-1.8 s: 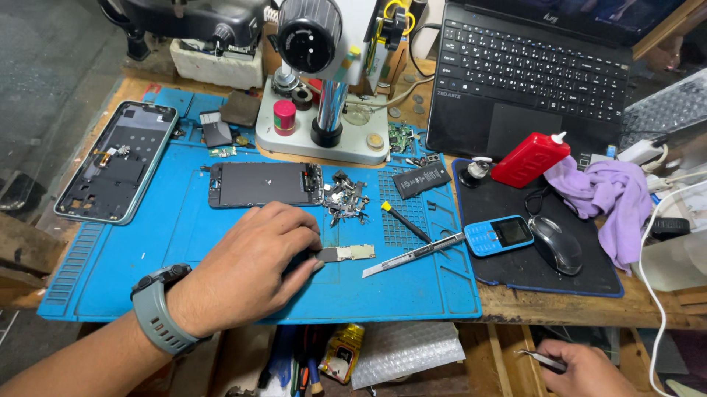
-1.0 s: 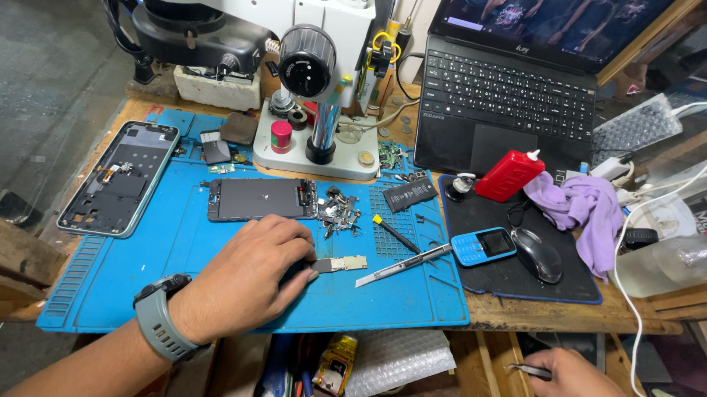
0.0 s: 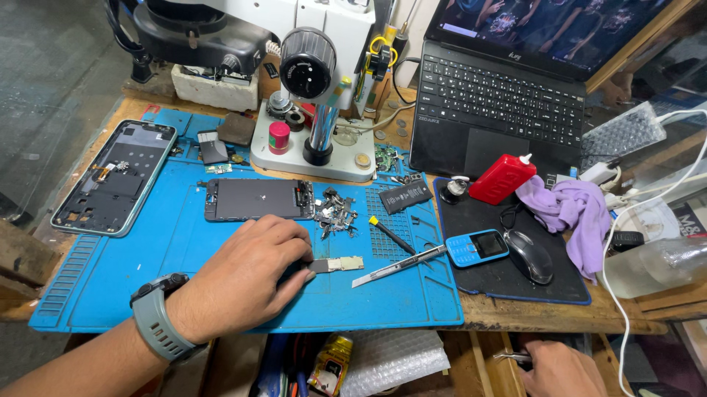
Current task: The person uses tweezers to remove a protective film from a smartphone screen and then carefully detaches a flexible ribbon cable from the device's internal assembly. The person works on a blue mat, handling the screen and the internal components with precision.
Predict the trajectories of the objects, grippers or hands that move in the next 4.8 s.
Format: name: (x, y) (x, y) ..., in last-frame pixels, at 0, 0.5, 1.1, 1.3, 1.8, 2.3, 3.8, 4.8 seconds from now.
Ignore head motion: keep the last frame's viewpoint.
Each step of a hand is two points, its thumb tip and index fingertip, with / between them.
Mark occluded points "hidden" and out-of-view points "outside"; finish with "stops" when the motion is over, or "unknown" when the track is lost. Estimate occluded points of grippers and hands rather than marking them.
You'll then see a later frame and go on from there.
metal tweezers: (513, 356) (514, 355) (526, 359) (544, 364) (470, 308) (352, 228) (352, 246) (352, 247)
right hand: (514, 364)/(532, 361) (515, 364)/(531, 351) (522, 377)/(527, 356) (533, 376)/(547, 367) (475, 320)/(479, 299) (352, 236)/(356, 217) (354, 255)/(358, 235) (353, 256)/(357, 240)

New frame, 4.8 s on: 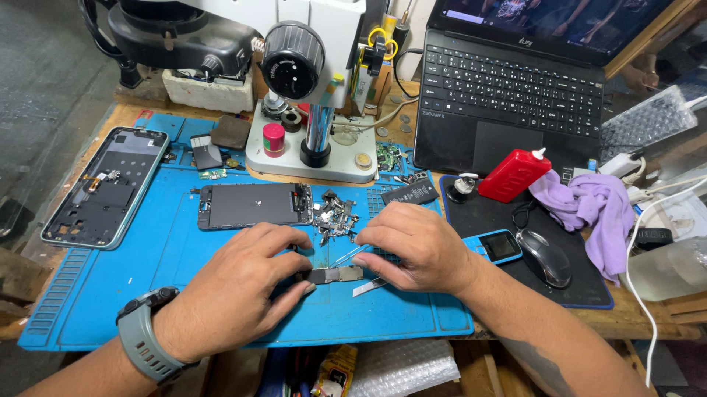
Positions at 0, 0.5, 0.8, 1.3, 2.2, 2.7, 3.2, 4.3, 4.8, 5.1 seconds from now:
metal tweezers: (356, 251) (352, 254) (348, 258) (342, 268) (340, 273) (341, 272) (342, 272) (344, 263) stops
right hand: (357, 261)/(361, 244) (358, 258)/(361, 240) (355, 264)/(357, 246) (353, 272)/(353, 255) (351, 280)/(349, 261) (352, 277)/(352, 259) (351, 278)/(352, 260) (353, 271)/(355, 254) stops

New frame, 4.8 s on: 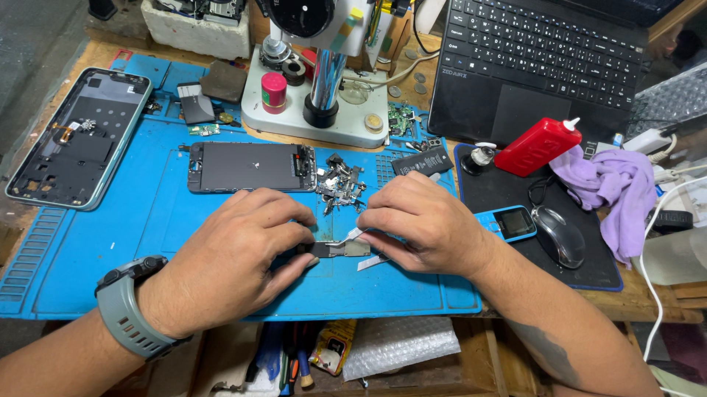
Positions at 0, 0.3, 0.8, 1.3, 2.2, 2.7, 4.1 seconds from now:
metal tweezers: (353, 234) (356, 234) (349, 249) (349, 256) (361, 259) (352, 232) (352, 235)
left hand: (310, 266)/(307, 246) (310, 267)/(306, 246) (325, 282)/(320, 256) (323, 283)/(319, 263) (319, 287)/(313, 271) (307, 269)/(304, 241) (306, 269)/(305, 243)
right hand: (363, 242)/(362, 223) (365, 242)/(364, 224) (354, 256)/(357, 235) (351, 262)/(357, 244) (361, 260)/(367, 241) (361, 236)/(366, 221) (361, 239)/(365, 224)

